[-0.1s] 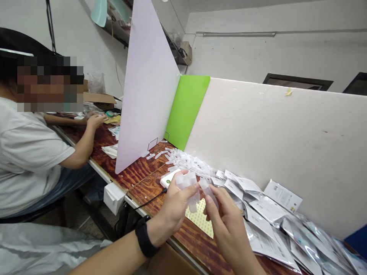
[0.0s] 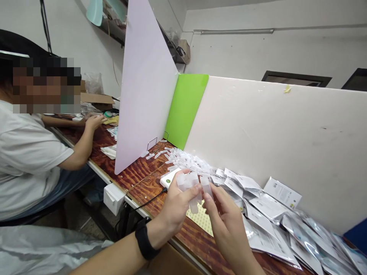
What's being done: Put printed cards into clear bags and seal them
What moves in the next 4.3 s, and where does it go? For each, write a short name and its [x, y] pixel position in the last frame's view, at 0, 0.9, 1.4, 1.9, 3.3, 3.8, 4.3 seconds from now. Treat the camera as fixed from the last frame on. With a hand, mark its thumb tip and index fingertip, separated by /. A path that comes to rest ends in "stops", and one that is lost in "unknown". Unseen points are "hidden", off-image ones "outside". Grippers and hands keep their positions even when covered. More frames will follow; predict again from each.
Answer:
bunch of translucent plastic tubes: [189, 186] [193, 192] [197, 195] [192, 190] hidden [190, 186] [198, 198]
translucent plastic tube: hidden hidden hidden hidden hidden [203, 164] [201, 195]
left hand: [202, 184]/[188, 172] [209, 191]/[196, 180] [215, 196]/[205, 186] [208, 193]/[197, 181] unknown
right hand: [205, 195]/[200, 185] [188, 222]/[207, 177] [195, 217]/[202, 180] [196, 213]/[204, 172] [151, 171]/[153, 168] [213, 155]/[210, 153] [194, 222]/[200, 182]

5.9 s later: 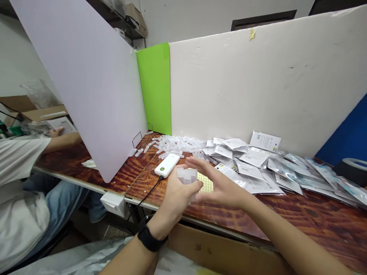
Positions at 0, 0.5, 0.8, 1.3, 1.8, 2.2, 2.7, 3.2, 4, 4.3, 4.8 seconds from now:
bunch of translucent plastic tubes: [187, 177] [182, 174] [176, 172] [193, 179] [201, 182] [188, 179] [186, 184] [183, 183] [187, 185] stops
yellow sticker sheet: [205, 183] [200, 182] [198, 164] [214, 173] [222, 182] [192, 163] [191, 168] [204, 197] [203, 213] [203, 215] [206, 211]
left hand: [202, 181]/[191, 168] [197, 176]/[182, 161] [193, 171]/[175, 162] [215, 184]/[194, 166] [223, 189]/[204, 170] [205, 175]/[186, 165] [201, 174]/[194, 172] [197, 173]/[191, 172] [200, 177]/[193, 178] [203, 179]/[195, 180] [201, 178]/[193, 176]
right hand: [192, 188]/[188, 158] [194, 196]/[190, 185] [202, 175]/[197, 163] [226, 185]/[213, 169] [231, 191]/[216, 176] [209, 184]/[204, 186] [213, 186]/[204, 191] [212, 194]/[205, 198] [212, 198]/[208, 205] stops

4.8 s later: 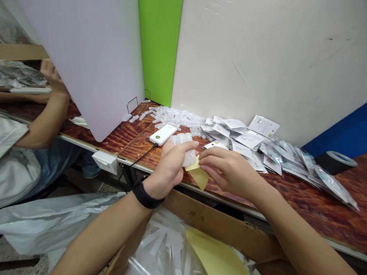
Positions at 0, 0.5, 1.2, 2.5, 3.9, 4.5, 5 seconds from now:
bunch of translucent plastic tubes: [184, 148] [186, 147] [209, 163] [218, 173] [186, 150] [203, 170] [200, 171]
yellow sticker sheet: [198, 173] [200, 170] [195, 123] [195, 122] [198, 131] [195, 128] [193, 128]
left hand: [200, 142]/[191, 141] [203, 142]/[193, 139] [214, 168]/[217, 142] [214, 168]/[234, 152] [210, 159]/[194, 130] [220, 175]/[225, 142] [215, 176]/[218, 143]
right hand: [205, 164]/[202, 169] [208, 162]/[205, 170] [239, 159]/[240, 170] [230, 151]/[230, 163] [215, 151]/[206, 149] [221, 149]/[210, 153] [219, 149]/[210, 153]

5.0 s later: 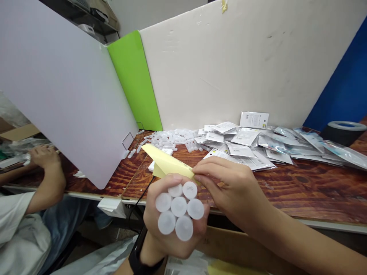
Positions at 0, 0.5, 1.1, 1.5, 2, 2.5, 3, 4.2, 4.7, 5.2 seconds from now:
bunch of translucent plastic tubes: [179, 208] [176, 193] [189, 196] [194, 193] [195, 194] [195, 199] [174, 204] [234, 254] [217, 247] [208, 224]
yellow sticker sheet: [167, 163] [174, 161] [157, 163] [166, 160] [163, 162] [165, 161] [169, 158] [186, 200] [185, 183] [178, 175]
left hand: [202, 204]/[184, 177] [198, 190]/[176, 170] [195, 192]/[184, 173] [204, 192]/[195, 174] [203, 192]/[196, 174] [203, 195]/[195, 176] [203, 200]/[178, 175] [237, 246]/[246, 253] [228, 246]/[224, 217] [221, 228]/[195, 180]
right hand: [201, 172]/[193, 179] [204, 172]/[204, 179] [204, 185]/[205, 194] [210, 184]/[214, 196] [209, 185]/[213, 195] [201, 188]/[207, 185] [199, 172]/[192, 174] [216, 199]/[212, 200] [218, 184]/[221, 193] [212, 196]/[215, 209]

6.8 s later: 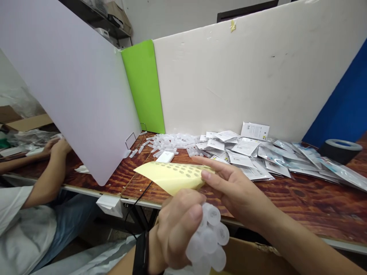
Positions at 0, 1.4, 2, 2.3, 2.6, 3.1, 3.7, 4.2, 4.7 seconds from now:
bunch of translucent plastic tubes: [207, 238] [166, 199] [163, 197] [161, 196] [162, 194] [178, 194] [204, 200] [204, 199] [205, 203]
yellow sticker sheet: [174, 176] [182, 154] [181, 156] [179, 158] [184, 155] [178, 158] [177, 167] [178, 166] [181, 167]
left hand: [213, 222]/[210, 201] [189, 198]/[165, 169] [168, 187]/[159, 161] [170, 187]/[160, 166] [171, 186]/[162, 167] [197, 196]/[174, 168] [207, 198]/[198, 170] [205, 195]/[200, 168] [206, 199]/[199, 169]
right hand: [202, 170]/[192, 159] [201, 182]/[194, 183] [200, 181]/[191, 185] [199, 181]/[189, 182] [200, 179]/[191, 185] [205, 178]/[205, 188] [202, 191]/[205, 208] [200, 189]/[204, 205] [194, 195]/[196, 186]

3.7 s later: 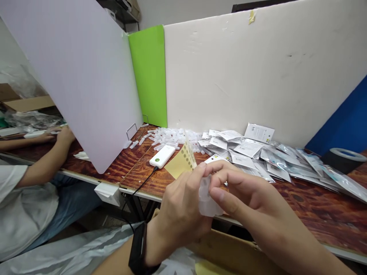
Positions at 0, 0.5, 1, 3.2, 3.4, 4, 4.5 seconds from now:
bunch of translucent plastic tubes: [209, 196] [210, 196] [211, 199] hidden [191, 186] [202, 193] [205, 199]
right hand: [212, 187]/[215, 205] [208, 185]/[212, 201] [201, 190]/[204, 181] unknown

